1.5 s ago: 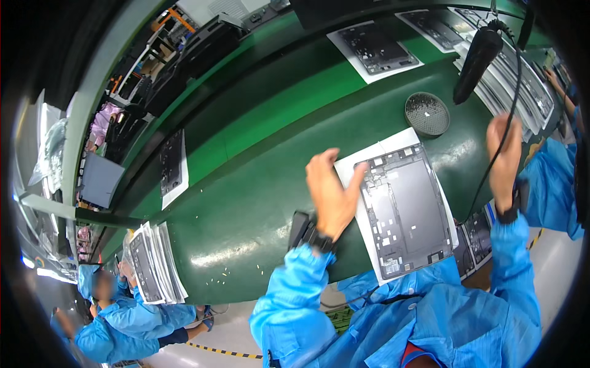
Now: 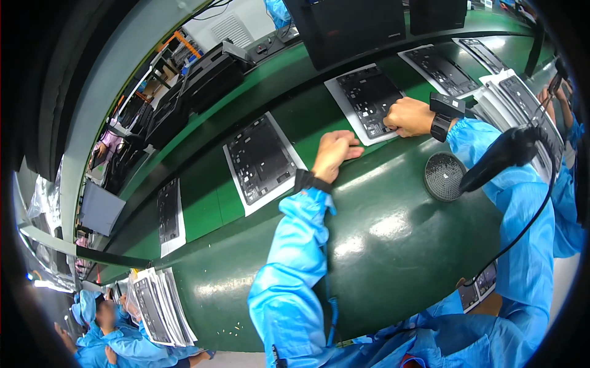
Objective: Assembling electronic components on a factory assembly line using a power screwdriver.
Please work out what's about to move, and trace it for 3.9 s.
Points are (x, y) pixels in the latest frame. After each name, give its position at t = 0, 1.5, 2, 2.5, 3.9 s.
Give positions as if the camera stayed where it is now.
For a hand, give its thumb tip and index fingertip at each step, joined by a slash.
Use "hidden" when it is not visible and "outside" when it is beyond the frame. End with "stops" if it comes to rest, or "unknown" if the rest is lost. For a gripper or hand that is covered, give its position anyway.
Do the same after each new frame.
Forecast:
black corded power screwdriver: (502, 156) (515, 193) (500, 130) (490, 129) (438, 176)
dark tablet chassis on white sheet: (371, 101) (437, 272) (439, 249) (439, 240) (429, 254)
left hand: (350, 132)/(354, 134) (397, 227)/(396, 217) (394, 228)/(391, 220) (395, 227)/(392, 219) (406, 220)/(403, 212)
right hand: (402, 132)/(397, 126) (473, 226)/(493, 155) (484, 124)/(477, 125) (472, 126)/(468, 127) (426, 175)/(421, 164)

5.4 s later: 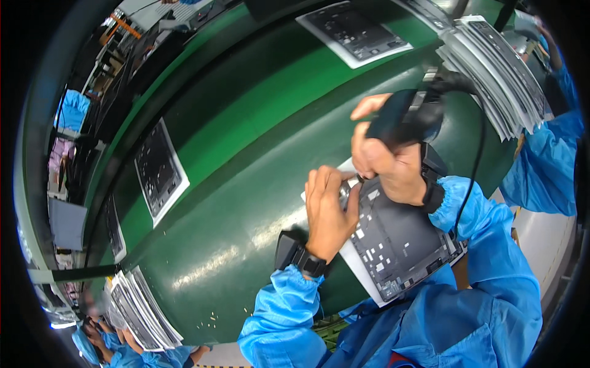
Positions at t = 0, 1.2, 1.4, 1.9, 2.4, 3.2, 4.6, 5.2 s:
black corded power screwdriver: (401, 124) (459, 73) (458, 72) (411, 107) (391, 122) (388, 130) (496, 78) (496, 78)
dark tablet chassis on white sheet: (398, 235) (396, 217) (395, 222) (394, 233) (386, 239) (380, 242) (313, 201) (202, 125)
dark tablet chassis on white sheet: (353, 32) (353, 32) (353, 32) (353, 32) (353, 32) (353, 32) (353, 32) (287, 48)
right hand: (361, 135)/(363, 117) (438, 64)/(431, 71) (435, 65)/(428, 71) (371, 131)/(361, 108) (340, 151)/(337, 129) (332, 166)/(337, 143) (353, 175)/(349, 148) (316, 90)/(310, 88)

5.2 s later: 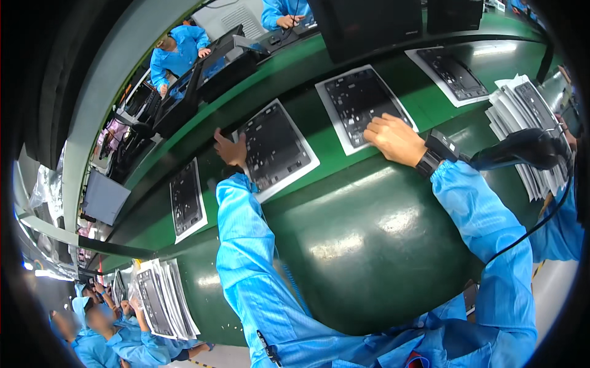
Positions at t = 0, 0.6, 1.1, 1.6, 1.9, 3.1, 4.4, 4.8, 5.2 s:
black corded power screwdriver: (518, 151) (518, 151) (505, 127) (500, 136) (501, 136) (462, 160) (464, 157) (463, 162) (462, 163)
dark tablet chassis on white sheet: (364, 104) (421, 237) (420, 254) (421, 256) (421, 258) (442, 261) (445, 259) stops
left hand: (232, 135)/(217, 128) (398, 211)/(394, 194) (407, 214)/(406, 205) unknown
right hand: (379, 141)/(375, 138) (444, 304)/(445, 300) (492, 127)/(491, 110) (485, 129)/(480, 133) (486, 130)/(480, 133) (438, 163)/(432, 160) (442, 158)/(435, 157) (440, 164)/(435, 164) (433, 166)/(437, 173)

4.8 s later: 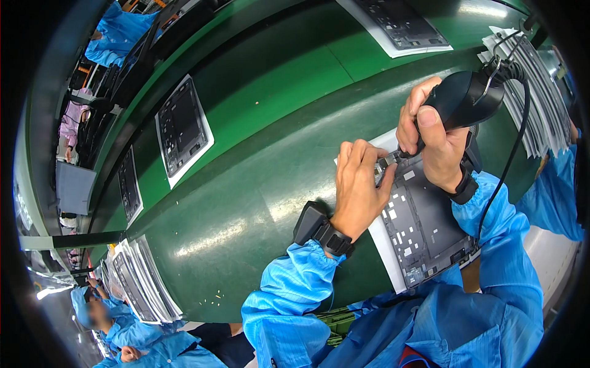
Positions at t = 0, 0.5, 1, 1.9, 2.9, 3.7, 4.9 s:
black corded power screwdriver: (454, 104) (452, 106) (450, 105) (504, 93) (501, 86) (440, 99) (436, 107)
dark tablet chassis on white sheet: (426, 218) (427, 218) (427, 218) (434, 204) (441, 198) (425, 216) (421, 218)
left hand: (390, 167)/(384, 155) (391, 166)/(385, 155) (390, 165)/(385, 155) (381, 175)/(394, 160) (390, 168)/(385, 158) (391, 165)/(374, 140) (390, 166)/(374, 141)
right hand: (420, 104)/(412, 104) (409, 107)/(415, 117) (409, 105)/(416, 115) (496, 78)/(486, 80) (490, 70)/(481, 73) (403, 107)/(395, 99) (393, 118)/(391, 114)

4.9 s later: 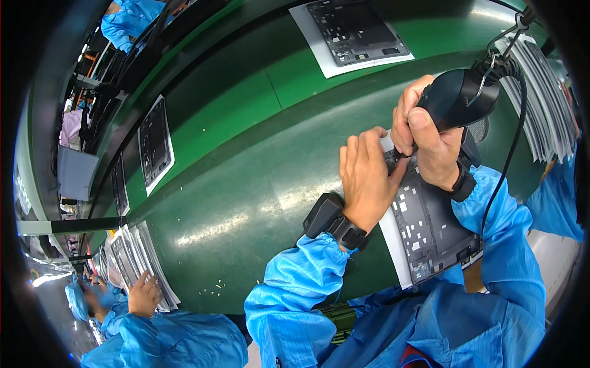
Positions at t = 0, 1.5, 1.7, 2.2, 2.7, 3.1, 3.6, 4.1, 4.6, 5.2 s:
black corded power screwdriver: (450, 103) (552, 85) (552, 85) (552, 85) (552, 85) (552, 85) (542, 151) outside (516, 81) (510, 80)
dark tablet chassis on white sheet: (431, 216) (447, 215) (448, 227) (320, 202) (244, 101) (249, 55) (263, 53) stops
dark tablet chassis on white sheet: (355, 33) (355, 33) (355, 33) (345, 26) (329, 19) (439, 115) (451, 216) (462, 211) (465, 197) (465, 190)
left hand: (399, 162)/(384, 135) (366, 161)/(344, 145) (368, 172)/(363, 169) (270, 182)/(235, 160) (210, 95)/(210, 91) (244, 54)/(236, 45) (415, 162)/(412, 149) (421, 158)/(419, 147) stops
right hand: (409, 108)/(406, 106) (466, 207)/(476, 182) (462, 206)/(471, 181) (388, 99)/(384, 83) (354, 51)/(352, 46) (455, 194)/(456, 186) (528, 200)/(522, 174) outside (513, 72)/(503, 64) (502, 70)/(495, 73)

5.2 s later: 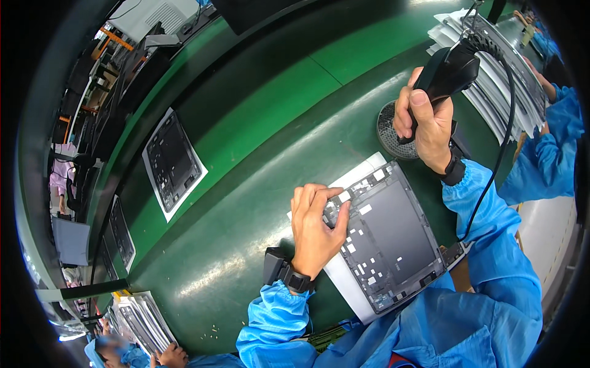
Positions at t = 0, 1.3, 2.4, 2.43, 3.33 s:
black corded power screwdriver: (441, 81) (443, 80) (409, 115) (410, 114) (405, 118)
dark tablet chassis on white sheet: (385, 236) hidden (376, 250) stops
right hand: (413, 87)/(408, 91) (414, 86)/(407, 78) (357, 155)/(344, 130) (358, 154)/(345, 129) (348, 156)/(339, 133)

